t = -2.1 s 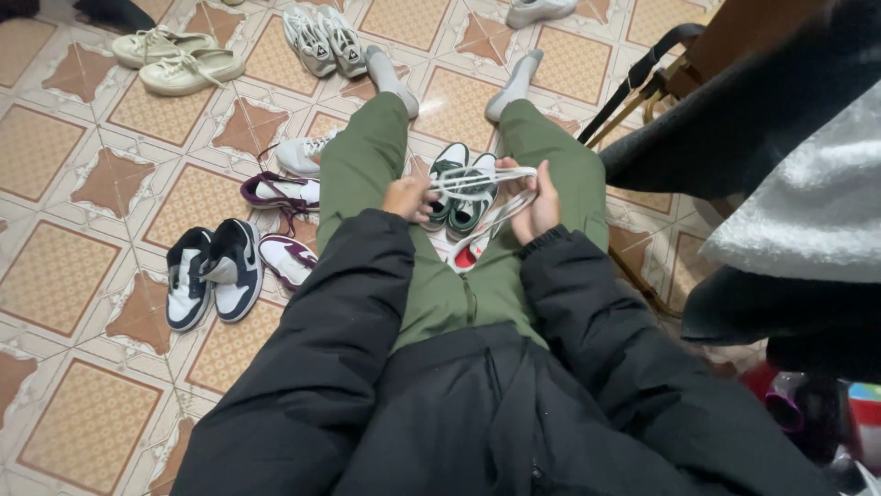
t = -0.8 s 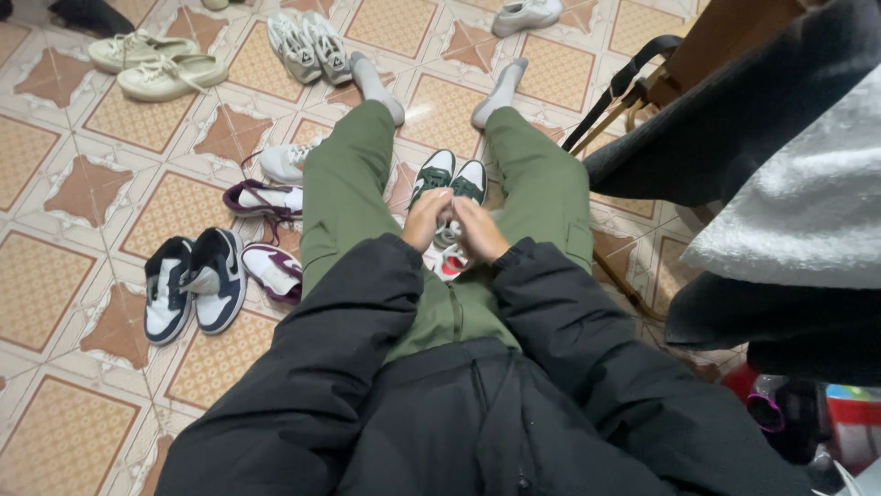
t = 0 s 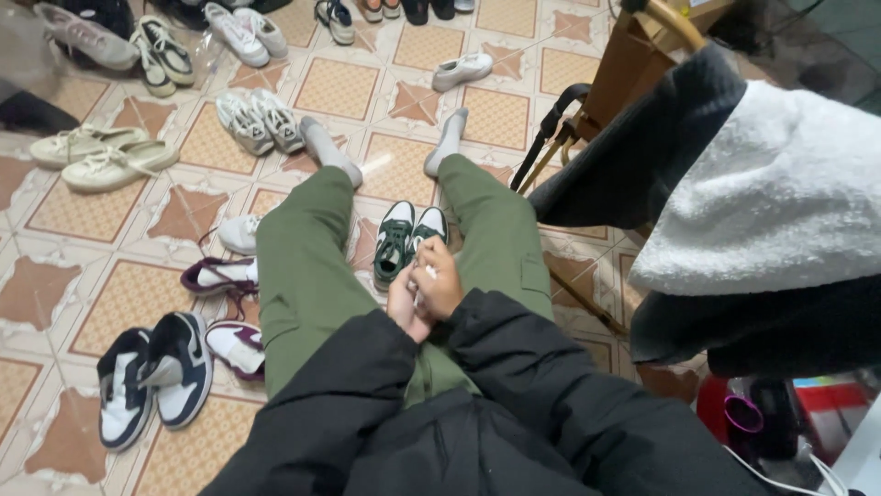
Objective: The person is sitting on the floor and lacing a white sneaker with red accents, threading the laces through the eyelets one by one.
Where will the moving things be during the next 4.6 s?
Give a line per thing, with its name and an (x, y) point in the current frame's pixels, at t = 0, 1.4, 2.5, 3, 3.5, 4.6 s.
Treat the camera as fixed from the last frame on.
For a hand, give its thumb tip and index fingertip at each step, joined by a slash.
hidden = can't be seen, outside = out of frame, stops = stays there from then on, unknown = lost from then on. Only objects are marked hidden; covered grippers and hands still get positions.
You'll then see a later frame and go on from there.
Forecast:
white shoelace: (424, 276) (363, 283) hidden hidden hidden hidden
left hand: (411, 263)/(425, 271) (353, 257)/(384, 251) unknown
right hand: (417, 271)/(424, 279) (362, 256)/(363, 259) (382, 282)/(384, 283) unknown

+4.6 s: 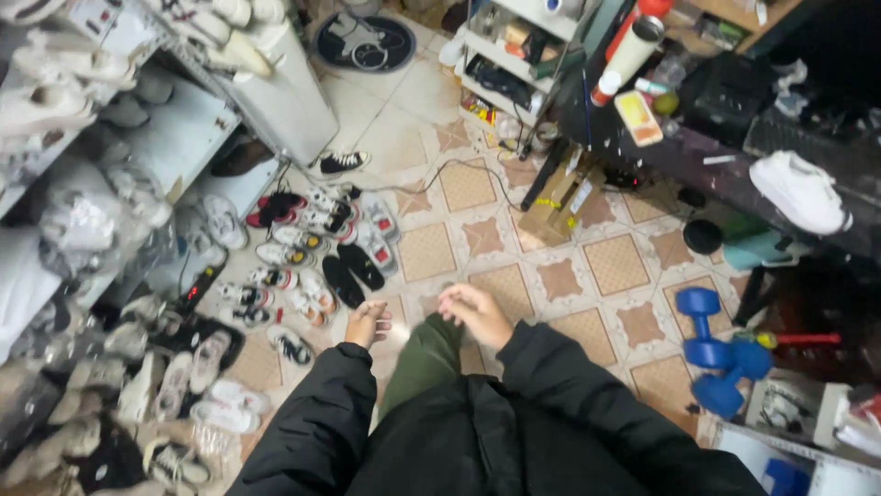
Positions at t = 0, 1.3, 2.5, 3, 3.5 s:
green plastic bag: hidden (419, 19) (388, 49) (384, 77) (385, 87)
left hand: (382, 306)/(383, 306) (419, 27)/(412, 23) (371, 23)/(377, 31) (356, 45)/(357, 53) (379, 77)/(383, 87)
right hand: (446, 299)/(439, 297) (391, 76)/(386, 75) (372, 84)/(368, 86) (353, 85)/(350, 87) (355, 94)/(347, 88)

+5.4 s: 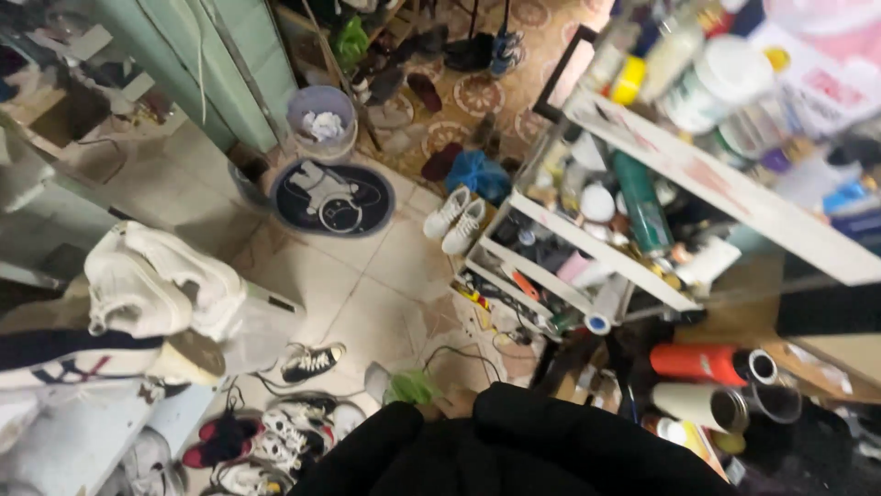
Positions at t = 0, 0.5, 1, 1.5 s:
right hand: (437, 403)/(441, 406) (402, 393)/(412, 400) (345, 390)/(356, 392) (349, 399)/(352, 409)

